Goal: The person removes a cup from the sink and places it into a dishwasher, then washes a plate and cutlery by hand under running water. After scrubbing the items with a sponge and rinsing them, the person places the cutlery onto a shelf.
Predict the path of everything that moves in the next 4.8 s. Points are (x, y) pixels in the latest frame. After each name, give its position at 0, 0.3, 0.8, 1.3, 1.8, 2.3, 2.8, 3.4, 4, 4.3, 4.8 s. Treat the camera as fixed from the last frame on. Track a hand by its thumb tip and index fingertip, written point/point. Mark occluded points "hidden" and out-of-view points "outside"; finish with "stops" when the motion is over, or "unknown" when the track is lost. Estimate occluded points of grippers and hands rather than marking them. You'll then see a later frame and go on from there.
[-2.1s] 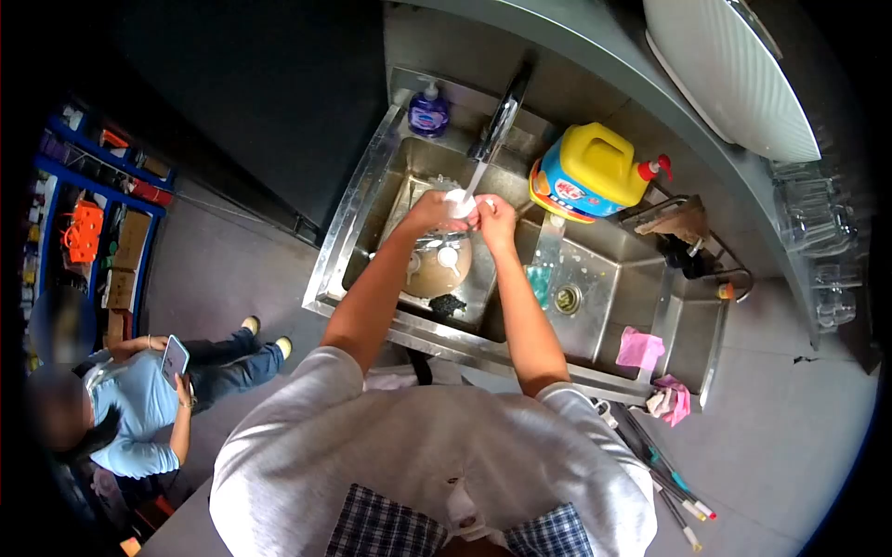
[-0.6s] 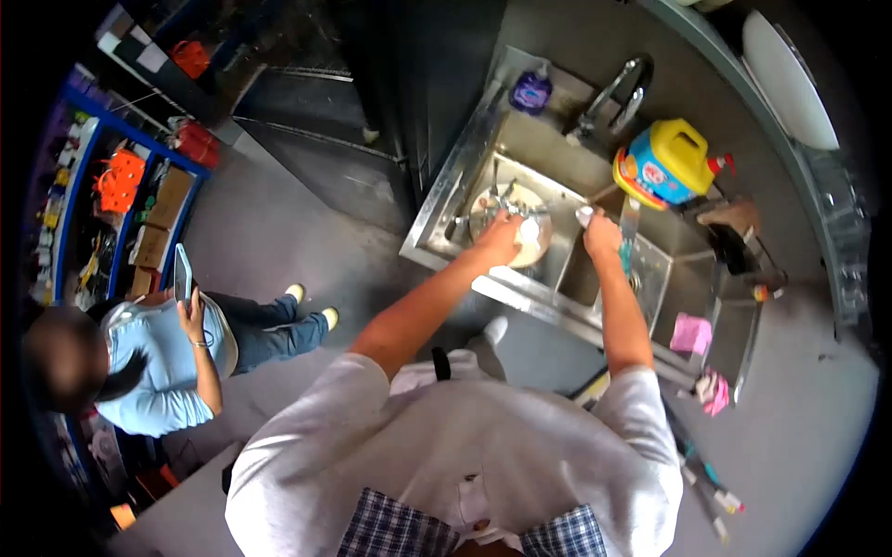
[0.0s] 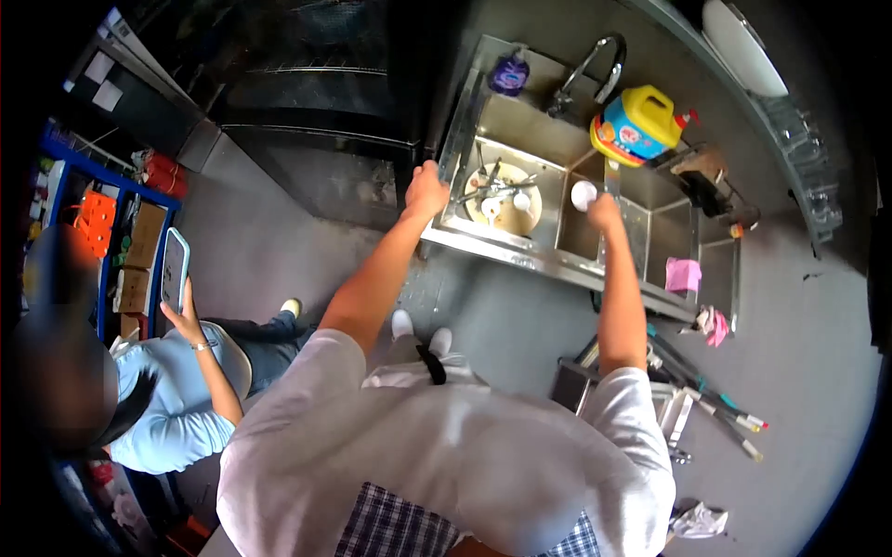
small white cup: (584, 195) (590, 206) (596, 206) (493, 185) (376, 153) (298, 116) hidden hidden hidden hidden hidden
small white cup: (521, 202) (521, 202) (521, 202) (521, 202) (521, 202) (521, 202) (521, 202) (521, 202) (521, 202) (522, 200) (535, 190)
black glass dish cabinet door: (321, 175) (324, 177) (327, 184) (297, 236) (264, 234) (255, 235) (260, 227) (261, 232) (339, 153) (338, 109) (360, 114)
left hand: (444, 183)/(434, 169) (440, 181)/(416, 169) (423, 208)/(404, 187) (338, 321)/(318, 304) (289, 335)/(274, 326) (267, 344)/(258, 333) (264, 349)/(263, 338) (280, 350)/(278, 342) (409, 215)/(411, 203) (428, 182)/(429, 167) (484, 194)/(484, 176)
right hand: (591, 202)/(596, 205) (599, 211)/(605, 213) (603, 213)/(605, 216) (496, 201)/(504, 205) (378, 161)/(373, 168) (294, 117)/(300, 123) (296, 118)/(301, 120) (287, 153)/(287, 143) (541, 202)/(544, 202) (533, 206)/(532, 205) (542, 193)/(543, 199)

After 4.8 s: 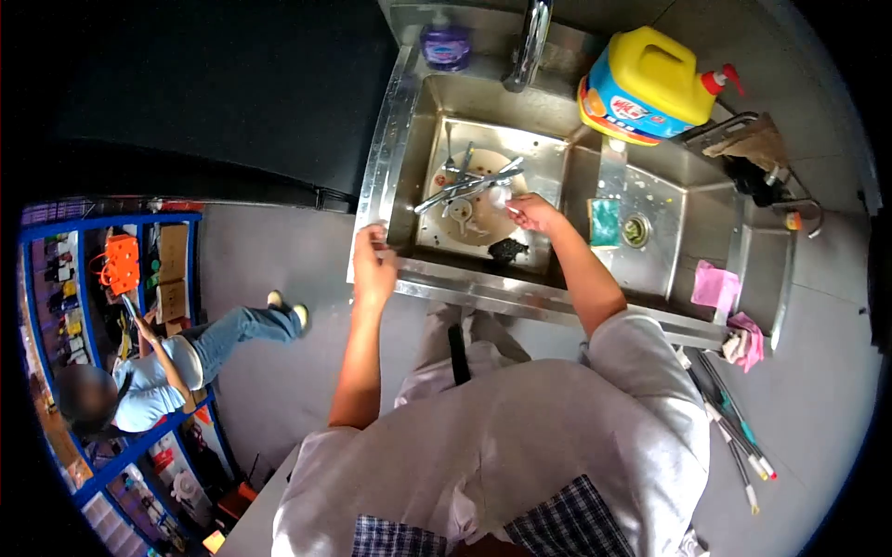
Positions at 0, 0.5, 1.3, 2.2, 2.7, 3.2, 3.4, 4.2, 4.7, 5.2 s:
small white cup: (500, 196) (487, 176) (508, 148) (501, 135) (496, 157) (503, 175) (506, 184) (513, 162) (516, 168) (498, 168)
green and yellow sponge: (604, 223) (604, 223) (604, 223) (604, 223) (598, 217) (591, 210) (566, 204) (510, 183) (529, 186) (551, 158)
left hand: (387, 252)/(382, 229) (489, 163)/(495, 161) (509, 135)/(521, 139) (489, 107)/(515, 122) (492, 135)/(509, 137) (522, 197)/(520, 174) (517, 183)/(510, 164) (498, 149)/(512, 144) (513, 175)/(521, 158) (488, 137)/(512, 149)
right hand: (507, 203)/(509, 210) (496, 188)/(504, 191) (577, 160)/(578, 149) (517, 79)/(521, 79) (589, 158)/(603, 149) (591, 214)/(607, 198) (580, 208)/(575, 192) (511, 171)/(508, 168) (515, 165)/(506, 167) (570, 165)/(554, 151)

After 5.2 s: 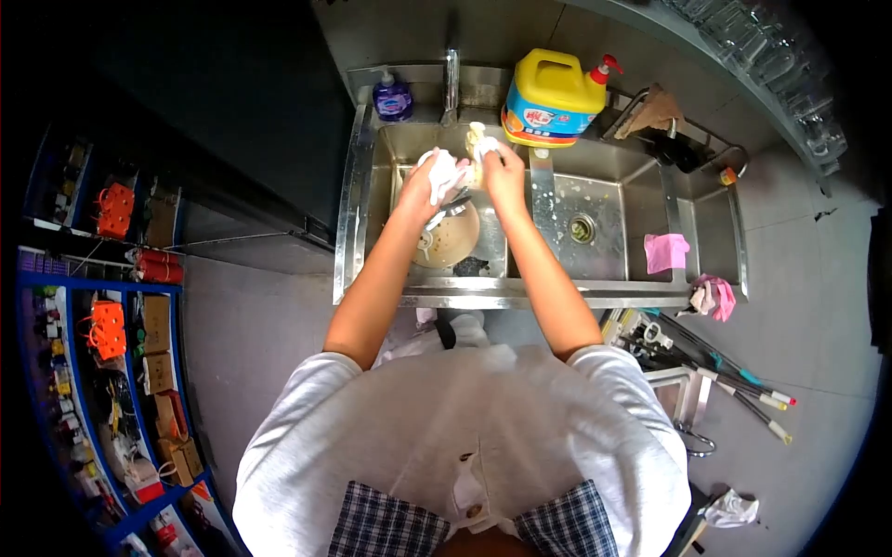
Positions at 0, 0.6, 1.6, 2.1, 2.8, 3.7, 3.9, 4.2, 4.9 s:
small white cup: (443, 171) hidden hidden (455, 159) (477, 164) (455, 190) (453, 177) (446, 169) (456, 175)
green and yellow sponge: (478, 153) (444, 157) (439, 143) (441, 154) (510, 171) (544, 195) (543, 205) stops
left hand: (432, 148)/(450, 155) (440, 147)/(445, 141) (417, 130)/(433, 115) (445, 135)/(477, 135) (491, 165)/(480, 160) (447, 173)/(463, 178) (441, 160)/(457, 161) (440, 158)/(451, 160) (449, 170)/(458, 169)
right hand: (490, 151)/(477, 146) (456, 158)/(457, 151) (444, 150)/(432, 141) (459, 172)/(457, 150) (516, 174)/(506, 164) (543, 201)/(556, 182) (474, 129)/(482, 113) (459, 118)/(456, 115) (464, 157)/(463, 157)

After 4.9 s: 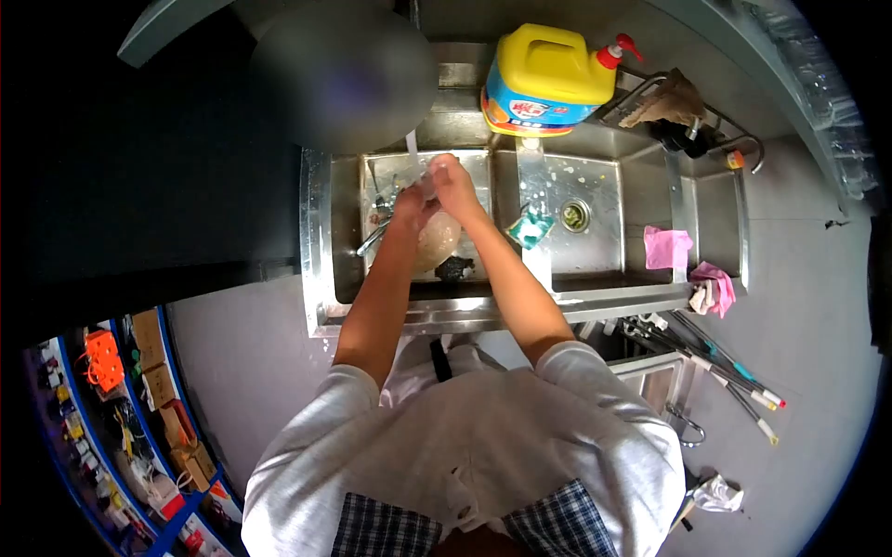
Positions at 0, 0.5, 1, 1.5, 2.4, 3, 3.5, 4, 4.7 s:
small white cup: (428, 187) (428, 178) (425, 182) (428, 167) (414, 181) (420, 189) (413, 179) (398, 179) (448, 183)
left hand: (420, 177)/(430, 174) (426, 176)/(435, 173) (416, 171)/(440, 185) (414, 159)/(429, 156) (402, 160)/(409, 173) (412, 157)/(415, 160) (405, 178)/(405, 169) (392, 181)/(385, 178) (361, 268)/(354, 260)
right hand: (435, 169)/(434, 168) (461, 188)/(468, 170) (426, 158)/(431, 160) (437, 156)/(438, 158) (423, 165)/(424, 173) (431, 175)/(436, 190) (431, 182)/(430, 197) (415, 102)/(426, 100) (458, 200)/(460, 201)

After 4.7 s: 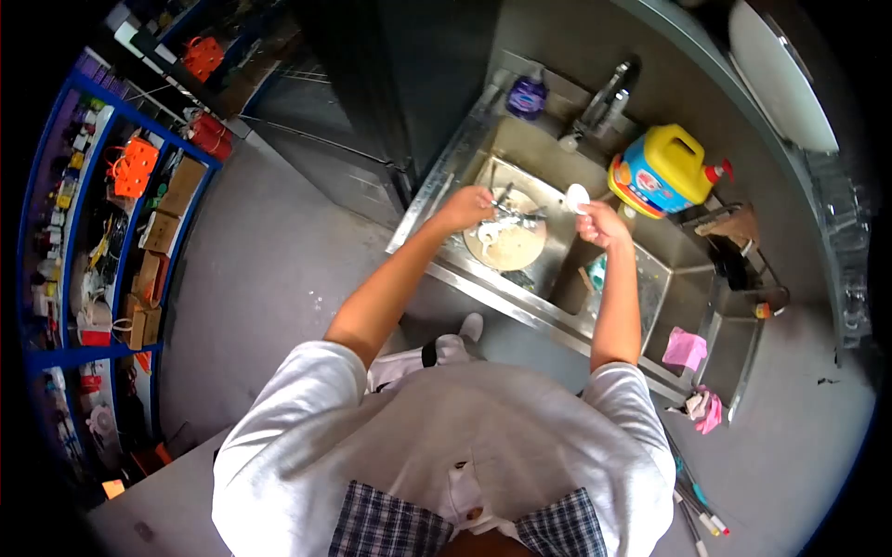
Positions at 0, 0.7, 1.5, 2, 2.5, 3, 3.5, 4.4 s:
small white cup: (577, 198) (554, 194) (358, 212) (314, 119) (321, 118) (320, 118) hidden hidden
black glass dish cabinet door: (328, 174) (286, 178) (223, 243) (212, 211) (210, 203) (214, 204) (230, 219) (341, 163)
left hand: (496, 210)/(490, 204) (384, 215)/(381, 192) (206, 315)/(198, 300) (193, 311)/(188, 297) (181, 297)/(180, 286) (186, 303)/(185, 289) (205, 321)/(201, 304) (384, 202)/(385, 190)
right hand: (579, 213)/(577, 216) (550, 210)/(555, 214) (364, 216)/(367, 221) (314, 120)/(315, 125) (319, 116)/(323, 120) (325, 121)/(331, 124) (302, 168)/(303, 164) (571, 314)/(583, 304)

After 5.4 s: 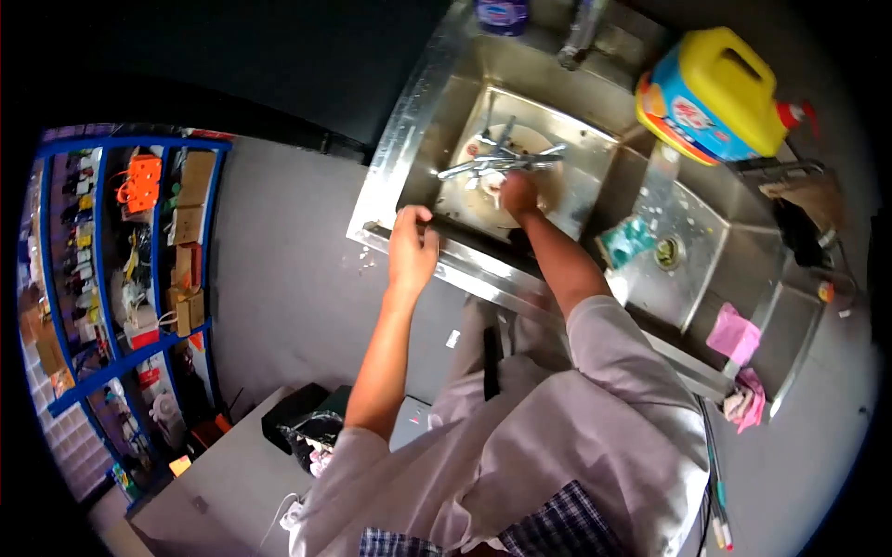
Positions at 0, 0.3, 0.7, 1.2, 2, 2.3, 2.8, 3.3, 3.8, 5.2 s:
small white cup: (493, 182) (534, 146) (532, 86) (547, 107) (541, 117) (539, 120) (544, 136) (525, 122) (540, 116) (572, 164)
green and yellow sponge: (626, 241) (626, 241) (626, 241) (626, 241) (626, 241) (626, 241) (639, 235) (562, 75) (600, 116) (583, 174)
left hand: (429, 229)/(427, 216) (535, 165)/(530, 124) (546, 97)/(550, 88) (542, 93)/(562, 107) (559, 105)/(570, 123) (547, 105)/(557, 112) (550, 110)/(557, 123) (528, 89)/(549, 127) (544, 89)/(577, 101) (584, 137)/(622, 131)
right hand: (506, 180)/(508, 181) (554, 152)/(556, 147) (583, 53)/(596, 36) (576, 75)/(579, 64) (552, 119)/(557, 106) (568, 153)/(584, 127) (621, 249)/(660, 225) (549, 60)/(560, 61) (597, 99)/(612, 86) (602, 209)/(595, 180)

